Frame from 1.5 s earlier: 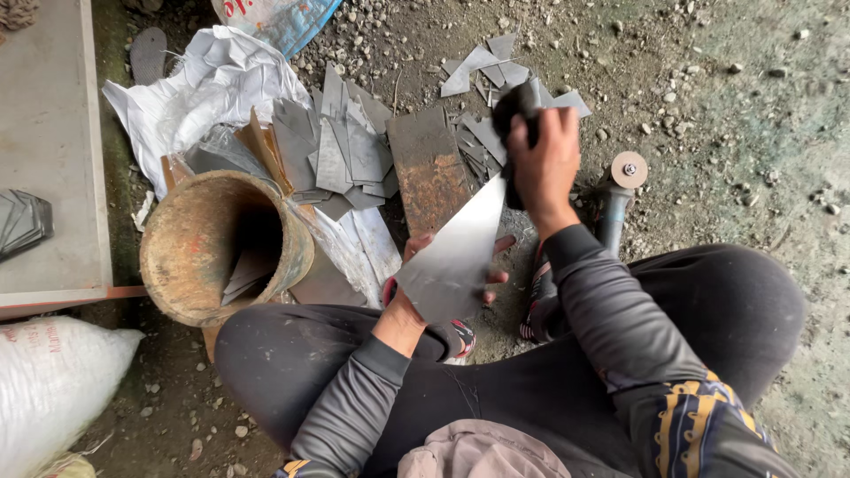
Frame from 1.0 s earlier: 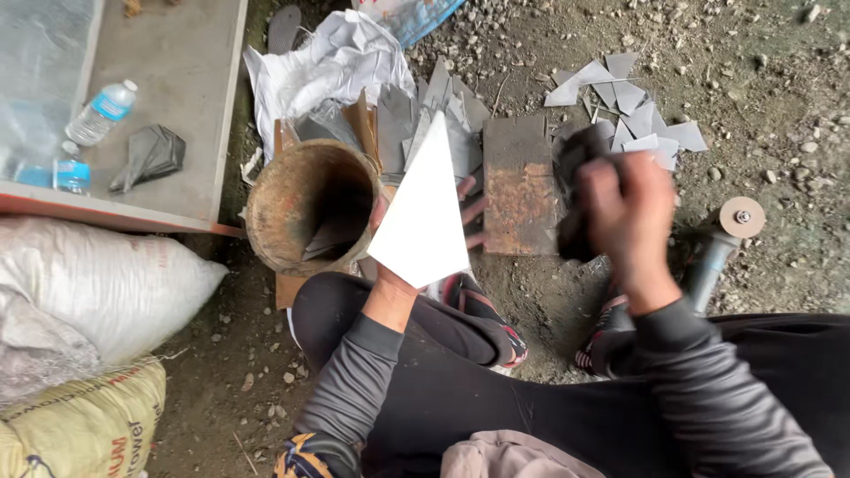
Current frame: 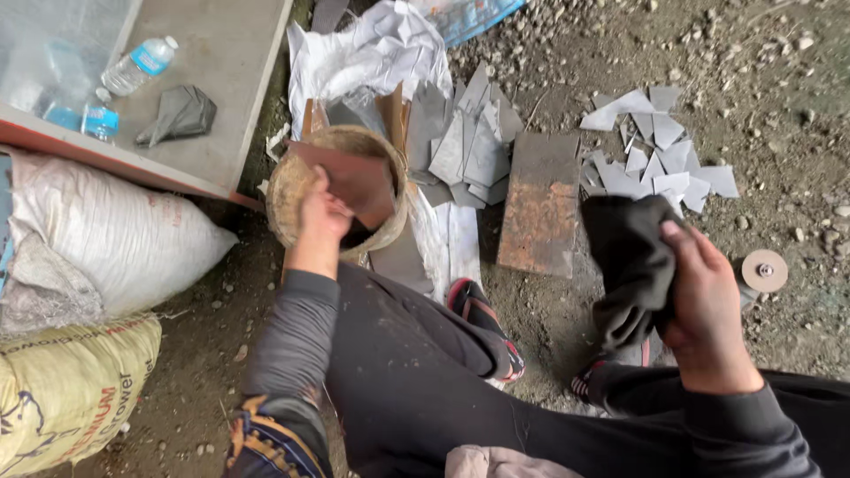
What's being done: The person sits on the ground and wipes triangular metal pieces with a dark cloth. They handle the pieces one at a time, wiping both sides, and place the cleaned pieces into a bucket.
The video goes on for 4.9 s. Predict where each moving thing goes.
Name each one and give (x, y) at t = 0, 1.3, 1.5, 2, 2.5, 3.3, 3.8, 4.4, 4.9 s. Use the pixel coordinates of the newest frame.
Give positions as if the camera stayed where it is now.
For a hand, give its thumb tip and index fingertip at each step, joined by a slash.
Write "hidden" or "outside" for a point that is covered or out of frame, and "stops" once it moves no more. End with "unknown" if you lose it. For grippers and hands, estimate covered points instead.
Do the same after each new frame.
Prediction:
dark cloth: (630, 263) (554, 246) (566, 242) (598, 263) (573, 236) (572, 215) (637, 186) (561, 253) (728, 145)
triangular metal piece: (353, 182) (343, 210) stops
left hand: (328, 169)/(338, 165) (538, 207)/(586, 215) (565, 240)/(584, 232) (603, 237)/(589, 235) (558, 191)/(561, 207) (498, 159)/(459, 145) (489, 160)/(454, 143) (478, 163)/(456, 149) (481, 160)/(448, 138)
right hand: (668, 225)/(650, 220) (558, 262)/(573, 238) (593, 233)/(588, 234) (604, 232)/(632, 210) (597, 225)/(601, 206) (606, 198)/(569, 200) (628, 193)/(637, 204) (575, 272)/(579, 271) (716, 161)/(716, 156)

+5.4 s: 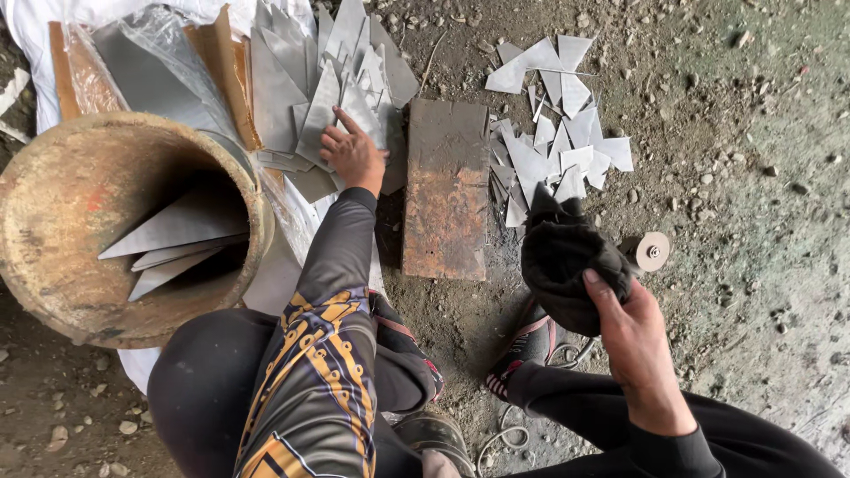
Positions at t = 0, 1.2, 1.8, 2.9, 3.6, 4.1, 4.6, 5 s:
dark cloth: (568, 263) (492, 435) (488, 382) (503, 411) (511, 407) (596, 330) (498, 452) (525, 388)
triangular metal piece: (332, 117) (449, 308) (466, 309) (523, 344) (523, 344) (554, 434) (502, 372) (498, 387)
left hand: (384, 152)/(329, 109) (401, 307)/(504, 289) (433, 316)/(490, 302) (478, 352)/(548, 352) (488, 364)/(546, 339) (561, 451)/(574, 387) (479, 412)/(529, 328) (484, 421)/(540, 351)
right hand: (589, 276)/(577, 265) (521, 453)/(536, 397) (499, 391)/(517, 375) (501, 415)/(514, 392) (521, 394)/(558, 369) (625, 315)/(647, 312) (527, 422)/(562, 392) (557, 366)/(581, 344)

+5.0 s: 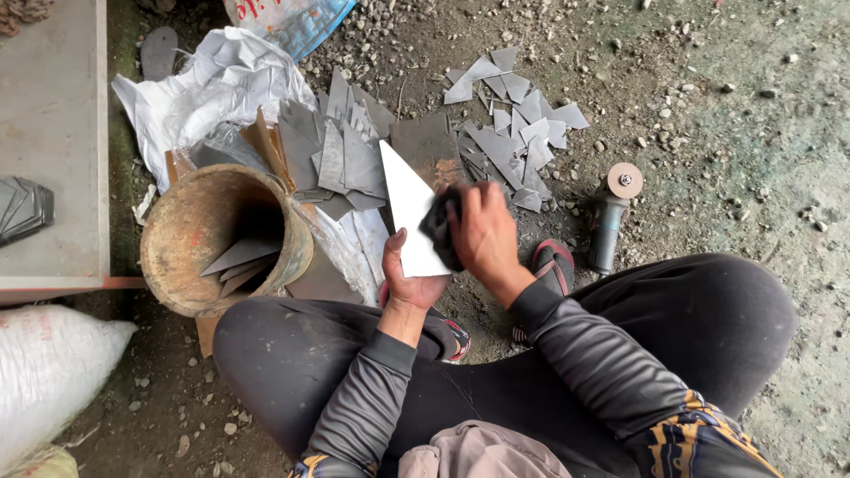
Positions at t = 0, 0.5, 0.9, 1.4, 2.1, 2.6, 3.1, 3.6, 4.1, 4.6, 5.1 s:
dark cloth: (444, 226) (433, 251) (493, 175) (465, 229) (444, 255) (426, 245) (412, 271) (458, 208) (433, 258) (421, 260) (437, 254)
triangular metal piece: (413, 216) (436, 200) (475, 260) (448, 216) (436, 238) (431, 211) (406, 219) (450, 256) (406, 211) (434, 210) (445, 201)
left hand: (401, 228)/(442, 196) (408, 220)/(454, 207) (458, 271)/(492, 246) (434, 219)/(432, 203) (417, 219)/(436, 215) (406, 219)/(450, 213) (381, 227)/(426, 192) (428, 238)/(469, 222) (376, 223)/(422, 181) (411, 226)/(451, 209) (408, 225)/(445, 210)
right hand: (457, 204)/(467, 185) (439, 231)/(447, 210) (506, 155)/(519, 148) (464, 211)/(456, 199) (448, 239)/(453, 228) (435, 236)/(438, 218) (417, 256)/(423, 232) (467, 184)/(476, 166) (448, 238)/(454, 218) (426, 246)/(432, 226) (428, 252)/(443, 194)

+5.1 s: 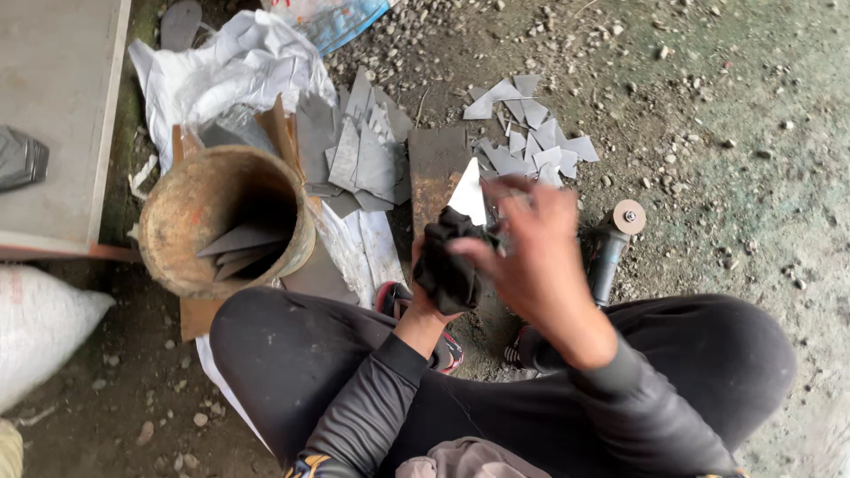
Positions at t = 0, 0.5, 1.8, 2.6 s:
left hand: (426, 229)/(466, 218) (423, 222)/(470, 212) (432, 235)/(482, 230) (428, 240)/(478, 235)

